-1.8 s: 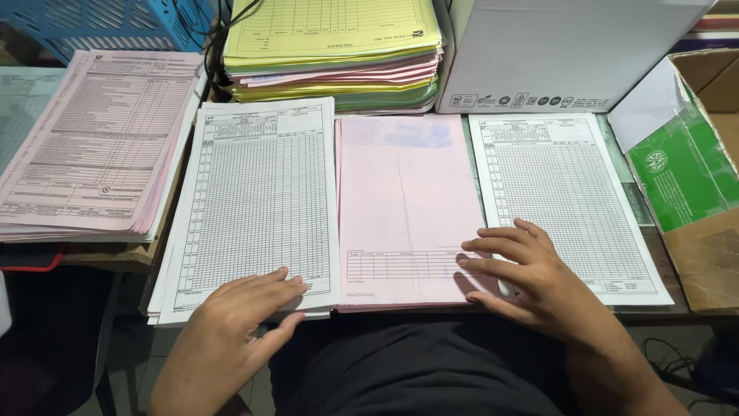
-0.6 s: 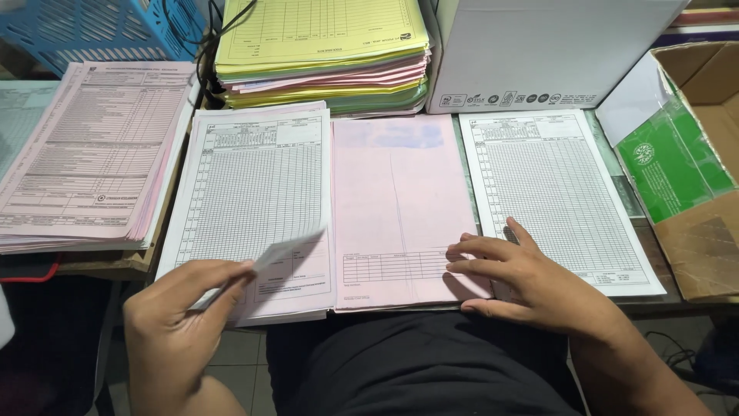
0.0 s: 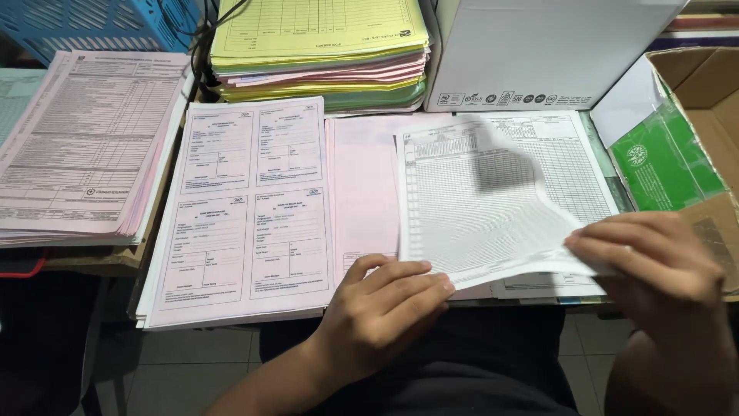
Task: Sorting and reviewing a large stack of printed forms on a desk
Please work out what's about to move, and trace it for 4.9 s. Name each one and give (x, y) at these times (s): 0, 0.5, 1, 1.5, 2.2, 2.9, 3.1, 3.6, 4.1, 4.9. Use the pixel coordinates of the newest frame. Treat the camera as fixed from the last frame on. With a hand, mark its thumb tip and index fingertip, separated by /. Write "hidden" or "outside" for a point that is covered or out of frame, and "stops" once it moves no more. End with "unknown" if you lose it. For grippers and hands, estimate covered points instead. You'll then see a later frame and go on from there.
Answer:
white form with dense grid: (485, 202) (543, 195) (541, 201) (546, 197) stops
pink four-panel form: (246, 202) (246, 202) (246, 202) (246, 202) (246, 202) (246, 207) (246, 210) (251, 194) (371, 206) (416, 203)
left hand: (442, 302)/(448, 290) (431, 301)/(419, 295) (428, 303)/(425, 287) (429, 305)/(424, 284) (430, 309)/(424, 292) (232, 335)/(248, 316) (230, 321)/(233, 308) (217, 272)/(206, 266) (436, 304)/(437, 305) (417, 286)/(427, 287)
right hand: (585, 259)/(571, 249) (653, 254)/(632, 234) (596, 288)/(577, 248) (625, 275)/(612, 261) (577, 292)/(587, 254) (492, 291)/(484, 274) (495, 291)/(489, 272) (494, 291)/(490, 272) (472, 299)/(467, 285) (483, 277)/(476, 269)

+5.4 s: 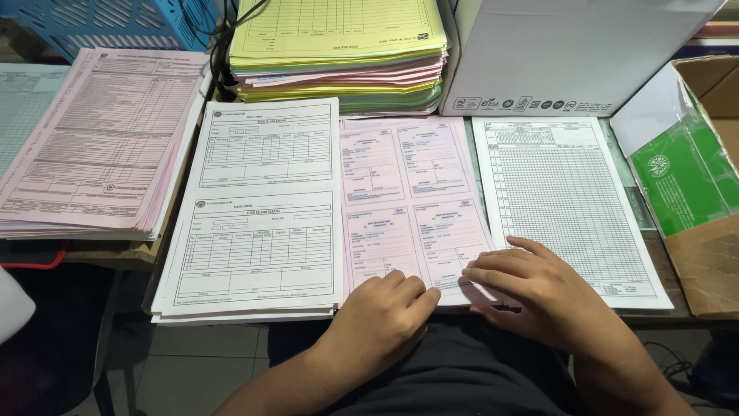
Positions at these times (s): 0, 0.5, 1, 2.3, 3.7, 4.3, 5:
white form with two tables: (259, 201) (259, 201) (259, 201) (266, 200) (447, 228) (511, 204) (558, 196)
left hand: (419, 300)/(424, 302) (423, 301)/(422, 297) (421, 323)/(439, 304) (269, 311)/(261, 282) (442, 305)/(450, 302) (445, 298)/(449, 270) (440, 306)/(435, 283)
right hand: (474, 295)/(463, 277) (466, 309)/(452, 287) (464, 307)/(450, 283) (495, 317)/(477, 263) (522, 299)/(511, 297) (592, 265)/(572, 256) (636, 259)/(609, 250)

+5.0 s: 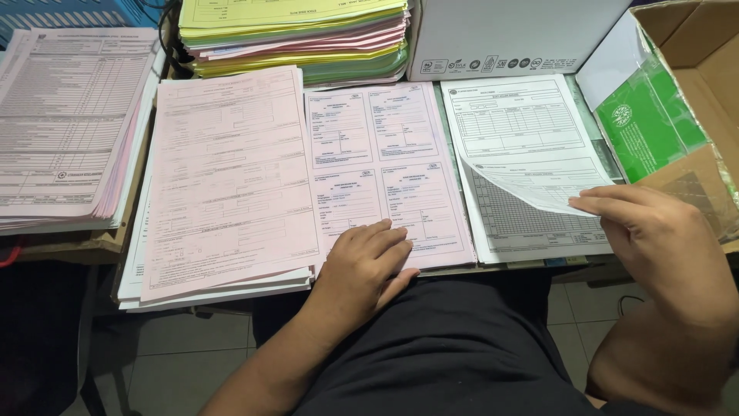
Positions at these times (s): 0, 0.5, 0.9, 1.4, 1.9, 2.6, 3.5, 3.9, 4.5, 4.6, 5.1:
pink form with lined sections: (230, 177) (230, 177) (230, 177) (230, 177) (230, 177) (250, 175) (387, 178) stops
left hand: (416, 270)/(409, 248) (415, 268)/(414, 249) (415, 277)/(415, 261) (322, 292)/(317, 264) (269, 295)/(264, 261) (258, 245)/(266, 231) (426, 273)/(424, 251) (420, 274)/(418, 264) (372, 355)/(391, 344) (330, 332)/(338, 314) (253, 293)/(263, 257)
right hand: (601, 207)/(575, 201) (565, 240)/(545, 215) (538, 260)/(534, 219) (556, 212)/(565, 177) (558, 219)/(561, 184) (558, 221)/(558, 187) (556, 222)/(556, 189) (556, 222)/(555, 188) (556, 225)/(556, 186) stops

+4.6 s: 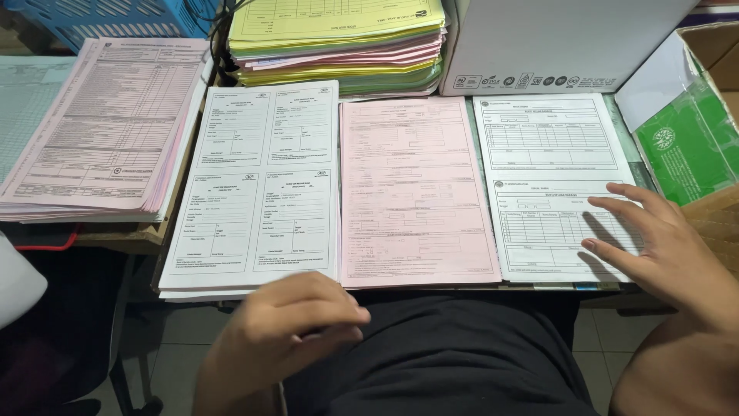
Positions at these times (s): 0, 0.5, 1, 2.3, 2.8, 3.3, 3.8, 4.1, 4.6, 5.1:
white four-panel form: (260, 177) (262, 179) (267, 183) (402, 175) (538, 180) (561, 185) stops
left hand: (357, 333)/(366, 316) (283, 290)/(295, 257) (282, 294)/(291, 266) (458, 292)/(461, 290) (446, 289)/(445, 248) (424, 293)/(416, 255) (406, 291)/(401, 258) (432, 298)/(439, 255) (433, 286)/(439, 267) (431, 285)/(438, 266)
right hand: (592, 247)/(588, 206) (592, 247)/(588, 207) (578, 250)/(577, 203) (511, 280)/(525, 243) (727, 214)/(609, 225) (653, 218)/(655, 202) (638, 220)/(653, 213) (642, 215)/(686, 185) (529, 235)/(533, 210) (531, 235)/(534, 210)

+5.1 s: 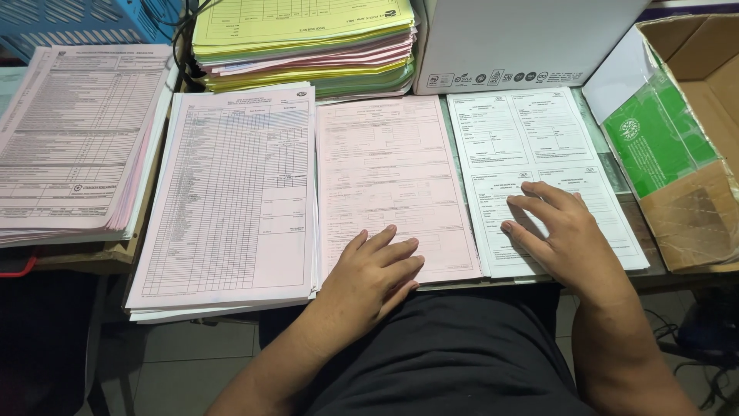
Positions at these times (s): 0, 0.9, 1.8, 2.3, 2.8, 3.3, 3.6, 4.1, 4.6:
pink form with grid table: (232, 193) (232, 193) (340, 190) (392, 185) (395, 189) (389, 190) stops
white CV. Arafah Mina receipt sheet: hidden hidden (221, 193) (221, 193) (221, 193) (221, 193) (221, 193) (230, 189) (242, 194)
left hand: (414, 283)/(420, 264) (312, 313)/(304, 242) (414, 281)/(425, 265) (414, 276)/(427, 262) (418, 286)/(404, 278) (431, 299)/(417, 277) (336, 293)/(326, 276) (265, 295)/(271, 278) (271, 289)/(262, 269)
right hand: (508, 228)/(510, 203) (433, 279)/(431, 271) (432, 272)/(421, 244) (479, 240)/(469, 219) (456, 288)/(449, 246) (453, 263)/(442, 248) (468, 259)/(456, 240) (526, 210)/(519, 179) (527, 223)/(519, 183)

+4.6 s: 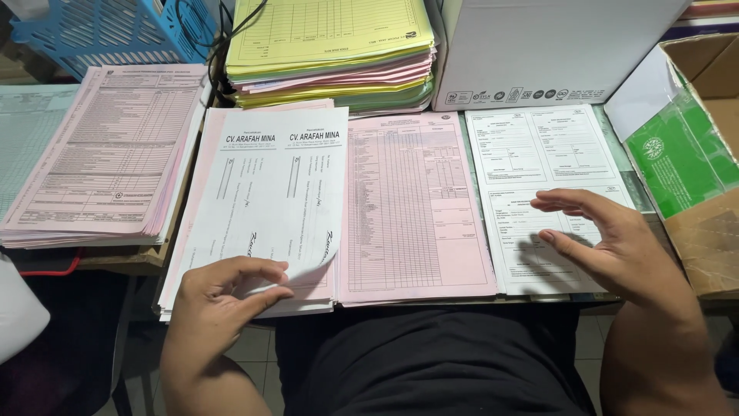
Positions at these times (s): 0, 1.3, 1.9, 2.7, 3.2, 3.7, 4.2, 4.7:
white CV. Arafah Mina receipt sheet: (268, 202) (527, 196) (562, 194) stops
pink form with small boxes: (199, 191) (199, 191) (199, 191) (259, 199) (261, 198) (340, 198) (420, 193) (414, 201)
left hand: (290, 295)/(283, 275) (395, 310)/(378, 285) (317, 305)/(306, 269) (289, 296)/(296, 272) (286, 288)/(288, 262) (396, 310)/(407, 295) (467, 296)/(479, 290) (478, 288)/(468, 293)
right hand: (545, 239)/(538, 199) (589, 241)/(589, 224) (641, 224)/(644, 205) (616, 233)/(628, 198) (606, 231)/(630, 188) (529, 246)/(523, 208) (523, 239)/(515, 213) (523, 238)/(516, 213)

